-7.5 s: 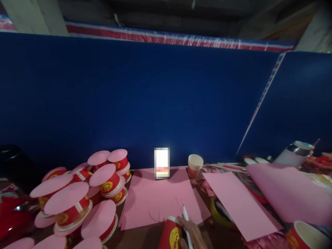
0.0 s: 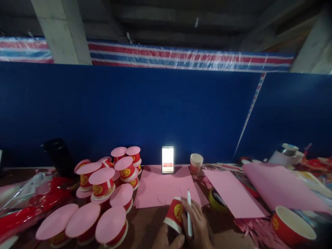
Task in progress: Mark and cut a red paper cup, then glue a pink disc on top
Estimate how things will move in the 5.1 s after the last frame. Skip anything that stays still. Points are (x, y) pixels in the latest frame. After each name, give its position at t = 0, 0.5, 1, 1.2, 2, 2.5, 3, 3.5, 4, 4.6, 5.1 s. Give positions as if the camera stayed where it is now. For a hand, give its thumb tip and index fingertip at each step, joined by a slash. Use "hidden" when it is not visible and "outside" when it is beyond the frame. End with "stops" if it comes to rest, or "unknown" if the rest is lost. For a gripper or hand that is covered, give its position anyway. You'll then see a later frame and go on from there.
white marker pen: (189, 213) (186, 227) (206, 231) (203, 231) (199, 236) (198, 237) (197, 237) (197, 235) stops
left hand: (186, 237)/(182, 219) (183, 238)/(181, 220) (188, 246)/(184, 225) (189, 244)/(185, 225) (189, 241)/(185, 237) (189, 242)/(186, 240) (191, 243)/(188, 241) (190, 244)/(188, 235) (189, 244)/(188, 233) (191, 246)/(188, 238) (193, 246)/(189, 235)
right hand: (186, 216)/(182, 202) (185, 227)/(179, 213) (200, 229)/(193, 218) (195, 229)/(191, 219) (191, 235)/(190, 236) (191, 235)/(189, 236) (191, 236)/(190, 239) (191, 234)/(190, 239) (193, 229)/(192, 235) (192, 232)/(191, 237) (191, 233)/(190, 236)

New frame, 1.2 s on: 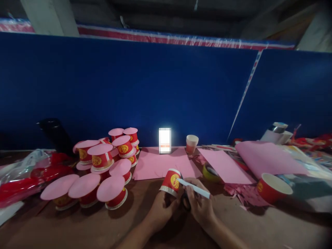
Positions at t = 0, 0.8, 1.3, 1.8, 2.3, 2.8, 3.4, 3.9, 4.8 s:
white marker pen: (195, 188) (190, 192) (190, 193) (189, 193) (189, 192) (192, 189) (190, 192) (191, 191) (192, 189)
left hand: (181, 198)/(179, 187) (182, 197)/(178, 196) (182, 198)/(179, 198) (183, 199)/(181, 199) (183, 199)/(182, 194) (182, 200)/(181, 194) (184, 201)/(181, 197) (185, 200)/(182, 194) (183, 201)/(182, 193)
right hand: (188, 187)/(184, 181) (184, 192)/(182, 193) (183, 192)/(182, 193) (183, 193)/(182, 195) (184, 191)/(183, 195) (185, 188)/(185, 192) (184, 190)/(184, 194) (184, 191)/(183, 193) (186, 187)/(186, 191)

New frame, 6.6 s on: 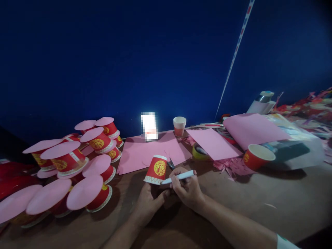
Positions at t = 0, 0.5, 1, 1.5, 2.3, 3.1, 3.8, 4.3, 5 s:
white marker pen: (178, 177) (178, 177) (180, 175) (178, 177) (179, 175) (178, 177) (187, 169) (181, 166) (183, 165)
left hand: (171, 191)/(168, 177) (170, 189)/(166, 177) (170, 190)/(166, 175) (169, 190)/(166, 175) (167, 191)/(165, 175) (159, 188)/(159, 166) (156, 183)/(157, 166) (172, 200)/(172, 179) (169, 193)/(168, 174)
right hand: (173, 177)/(172, 182) (172, 177)/(171, 181) (174, 174)/(173, 179) (172, 177)/(171, 181) (173, 175)/(172, 179) (171, 177)/(172, 181) (180, 166)/(176, 162) (176, 165)/(173, 156) (177, 164)/(176, 154)

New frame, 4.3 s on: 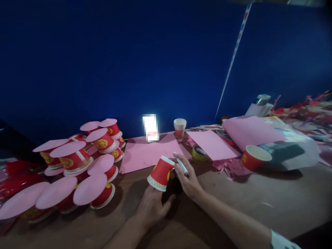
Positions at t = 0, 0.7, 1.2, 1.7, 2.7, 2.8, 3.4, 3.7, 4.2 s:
left hand: (172, 197)/(172, 178) (169, 190)/(169, 173) (150, 176)/(151, 172) (149, 174)/(153, 169) (172, 197)/(174, 178) (172, 197)/(174, 178) (159, 178)/(162, 165) (154, 175)/(158, 168) (157, 180)/(162, 165)
right hand: (176, 164)/(174, 156) (177, 163)/(176, 154) (173, 168)/(172, 156) (174, 168)/(172, 156) (171, 169)/(173, 156) (171, 169)/(173, 155) (174, 166)/(178, 151) (173, 167)/(176, 152) (173, 168)/(176, 152)

